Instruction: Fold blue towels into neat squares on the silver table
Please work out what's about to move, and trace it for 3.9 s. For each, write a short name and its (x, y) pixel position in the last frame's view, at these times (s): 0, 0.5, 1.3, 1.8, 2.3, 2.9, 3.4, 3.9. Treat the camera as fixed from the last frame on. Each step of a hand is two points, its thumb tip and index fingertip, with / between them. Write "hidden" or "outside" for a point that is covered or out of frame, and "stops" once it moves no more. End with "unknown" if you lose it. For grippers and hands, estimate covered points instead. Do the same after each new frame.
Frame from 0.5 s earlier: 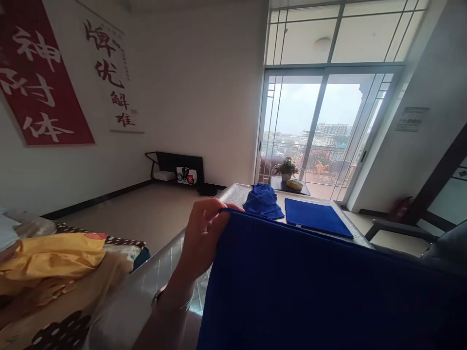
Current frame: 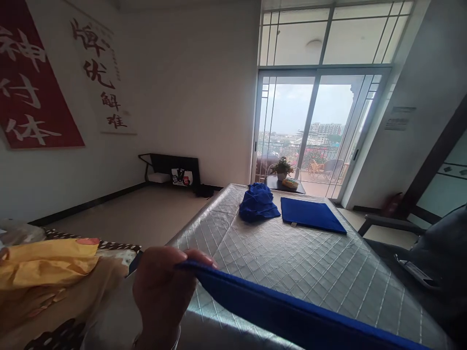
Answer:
blue square towel with white tag: (306, 319) (294, 303) (286, 277) stops
left hand: (195, 259)/(180, 262) (240, 233)/(235, 231) (251, 228)/(251, 226) (249, 226)/(253, 225) (264, 238)/(259, 230) (298, 241)/(289, 234) (297, 245)/(287, 236) (253, 236)/(248, 228)

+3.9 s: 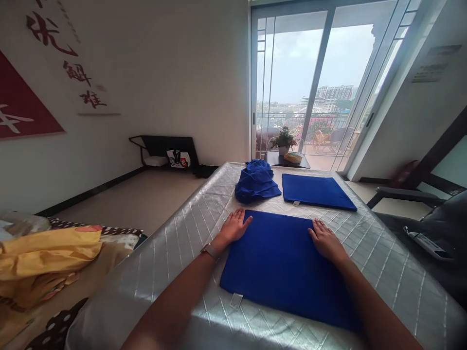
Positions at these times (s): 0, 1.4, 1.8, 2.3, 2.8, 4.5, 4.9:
blue square towel with white tag: (283, 261) (288, 260) (287, 259) (287, 258) (286, 259) (285, 249) (285, 249)
left hand: (250, 218)/(245, 209) (244, 212)/(241, 213) (242, 213)/(242, 213) (244, 212)/(242, 213) (244, 212)/(244, 211) (241, 213)/(248, 207) (289, 219)/(288, 214)
right hand: (310, 230)/(313, 220) (324, 229)/(328, 233) (320, 226)/(319, 224) (323, 225)/(320, 223) (317, 226)/(315, 221) (305, 223)/(308, 215) (305, 224)/(310, 214)

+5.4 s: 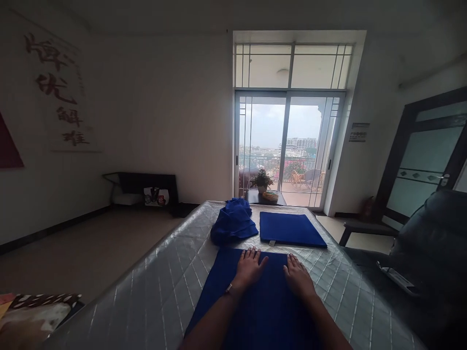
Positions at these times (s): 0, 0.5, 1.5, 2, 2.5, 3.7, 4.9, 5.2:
left hand: (267, 258)/(260, 250) (234, 256)/(225, 248) (232, 255)/(223, 247) (293, 281)/(287, 267) (239, 273)/(230, 260) (233, 277)/(224, 262) (219, 327)/(213, 292) (220, 326)/(214, 291)
right hand: (285, 266)/(288, 256) (284, 266)/(288, 255) (282, 274)/(287, 261) (284, 276)/(286, 262) (283, 273)/(287, 261) (287, 298)/(292, 280) (291, 301)/(295, 282) (291, 344)/(297, 313)

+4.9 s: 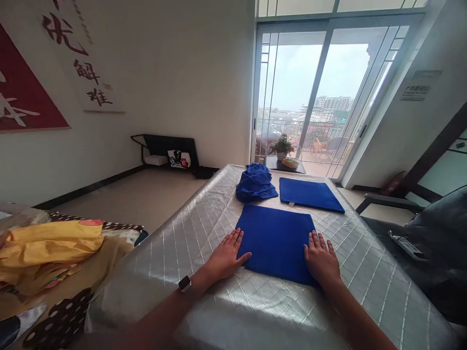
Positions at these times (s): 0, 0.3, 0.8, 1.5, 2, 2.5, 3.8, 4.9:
left hand: (251, 254)/(243, 233) (252, 254)/(244, 233) (296, 274)/(292, 249) (246, 261)/(245, 241) (248, 263)/(246, 242) (252, 259)/(242, 240) (258, 226)/(249, 215) (256, 227)/(248, 216)
right hand: (307, 247)/(311, 235) (305, 272)/(311, 255) (305, 272)/(311, 256) (307, 274)/(310, 257) (303, 251)/(307, 238) (300, 242)/(306, 231) (301, 234)/(305, 229) (301, 222)/(305, 216)

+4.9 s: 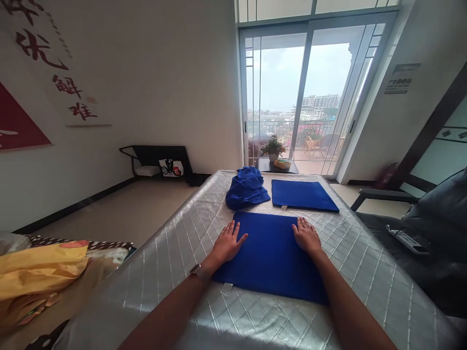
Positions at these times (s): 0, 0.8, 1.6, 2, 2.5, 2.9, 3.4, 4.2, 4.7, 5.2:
left hand: (247, 235)/(239, 223) (302, 227)/(297, 220) (253, 221)/(245, 212) (253, 221)/(245, 212) (271, 220)/(260, 213) (294, 225)/(287, 218) (253, 219)/(243, 211) (295, 237)/(288, 226) (247, 234)/(238, 222) (299, 262)/(294, 242)
right hand: (294, 225)/(299, 218) (298, 229)/(298, 219) (295, 226)/(298, 217) (293, 225)/(297, 217) (293, 224)/(297, 217) (294, 226)/(297, 217) (296, 225)/(298, 217) (296, 237)/(297, 226) (296, 243)/(298, 232) (299, 261)/(302, 246)

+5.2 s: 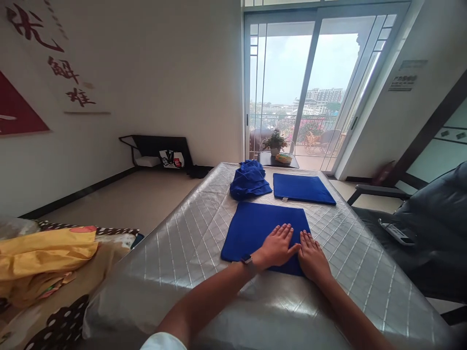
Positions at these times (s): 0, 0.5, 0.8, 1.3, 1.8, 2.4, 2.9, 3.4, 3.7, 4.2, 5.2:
left hand: (298, 246)/(293, 230) (252, 256)/(248, 237) (246, 258)/(243, 238) (284, 253)/(281, 235) (243, 255)/(238, 235) (243, 257)/(238, 234) (264, 243)/(254, 226) (287, 237)/(282, 224) (248, 225)/(242, 214) stops
right hand: (298, 247)/(300, 234) (298, 246)/(301, 234) (298, 263)/(302, 247) (299, 266)/(302, 249) (299, 267)/(303, 251) (294, 238)/(300, 227) stops

